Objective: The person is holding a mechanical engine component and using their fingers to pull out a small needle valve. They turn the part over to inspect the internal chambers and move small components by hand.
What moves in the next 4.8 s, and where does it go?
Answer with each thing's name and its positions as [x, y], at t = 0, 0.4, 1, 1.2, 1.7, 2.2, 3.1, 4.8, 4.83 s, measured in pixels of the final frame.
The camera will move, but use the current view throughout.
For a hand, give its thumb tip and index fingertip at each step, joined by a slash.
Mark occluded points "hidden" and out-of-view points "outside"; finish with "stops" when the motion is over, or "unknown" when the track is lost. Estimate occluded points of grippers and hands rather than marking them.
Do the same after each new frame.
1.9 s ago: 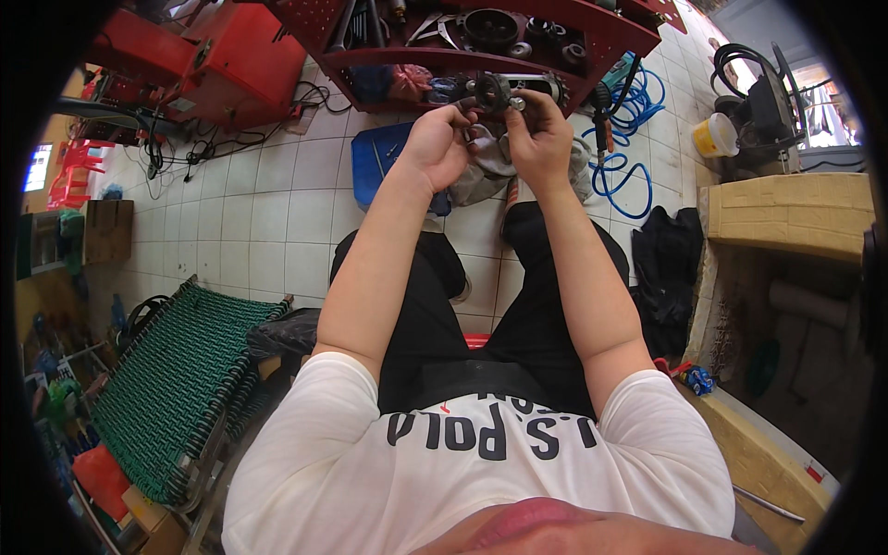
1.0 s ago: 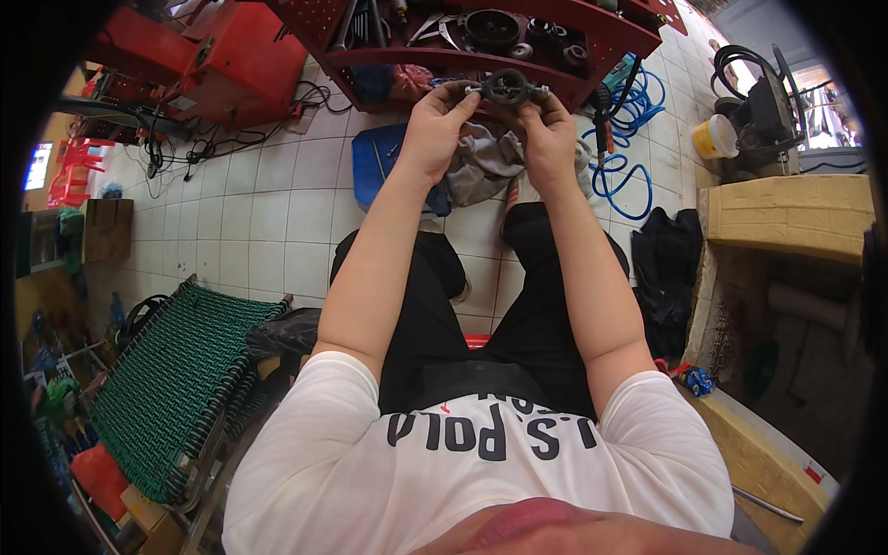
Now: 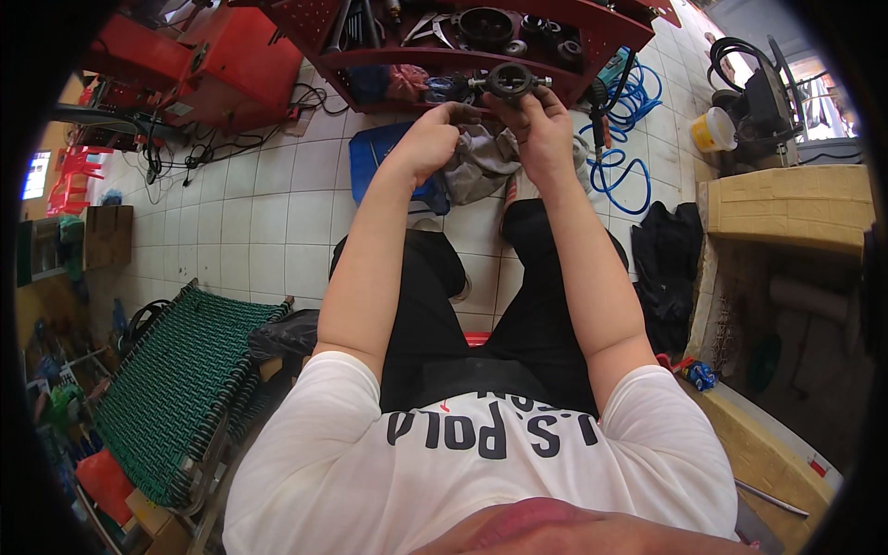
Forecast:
dark metal carburetor body: [509, 82] [518, 78] [512, 79] [511, 80] [505, 82] [499, 83] [499, 92] [488, 96] [488, 96]
small metal needle valve: hidden [482, 145] [499, 105] [501, 105] [501, 111] hidden hidden hidden hidden
left hand: [457, 139]/[480, 117] [485, 135]/[494, 122] [508, 118]/[496, 108] [510, 124]/[498, 113] [511, 124]/[495, 115] [503, 107]/[482, 94] [493, 115]/[500, 102] [485, 112]/[481, 89] [486, 113]/[482, 90]
right hand: [525, 93]/[516, 85] [534, 90]/[528, 81] [527, 92]/[520, 85] [526, 91]/[518, 85] [520, 95]/[516, 90] [514, 96]/[513, 90] [514, 100]/[517, 85] [542, 91]/[541, 85] [535, 95]/[537, 88]

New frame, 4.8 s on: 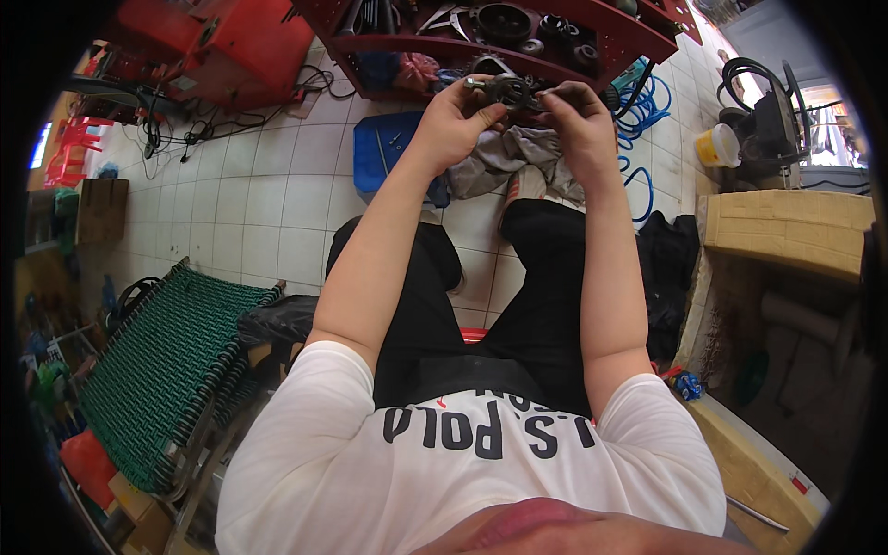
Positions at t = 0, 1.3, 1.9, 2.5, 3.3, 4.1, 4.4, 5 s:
dark metal carburetor body: [508, 92] [516, 104] [510, 103] [509, 101] [510, 101] [510, 100] [514, 107] [510, 122]
left hand: [505, 108]/[502, 85] [515, 121]/[513, 100] [516, 121]/[514, 97] [516, 117]/[513, 98] [514, 116]/[513, 100] [517, 118]/[512, 103] [516, 131]/[512, 110] [524, 164]/[524, 96]
right hand: [555, 96]/[558, 89] [541, 100]/[536, 98] [525, 105]/[524, 100] [522, 102]/[517, 98] [518, 106]/[517, 100] [519, 103]/[522, 98] [520, 108]/[521, 104] [524, 117]/[520, 112]

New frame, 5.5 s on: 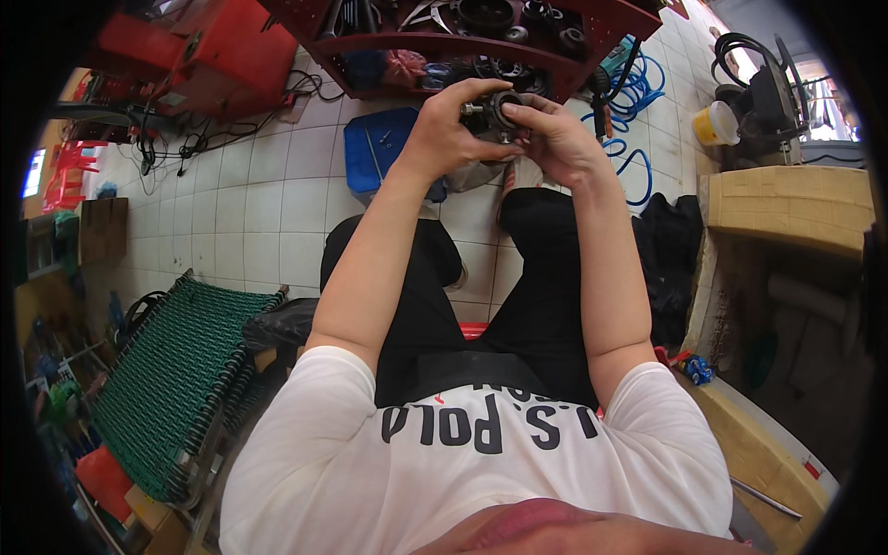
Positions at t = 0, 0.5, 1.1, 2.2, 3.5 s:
dark metal carburetor body: [497, 112] [497, 113] [498, 115] [482, 102] [470, 92]
left hand: [512, 148]/[507, 85] [514, 150]/[507, 84] [512, 153]/[506, 94] [500, 135]/[483, 81] [483, 118]/[475, 74]
right hand: [509, 107]/[506, 103] [509, 108]/[508, 105] [510, 111]/[511, 111] [524, 90]/[513, 101] [511, 90]/[504, 102]

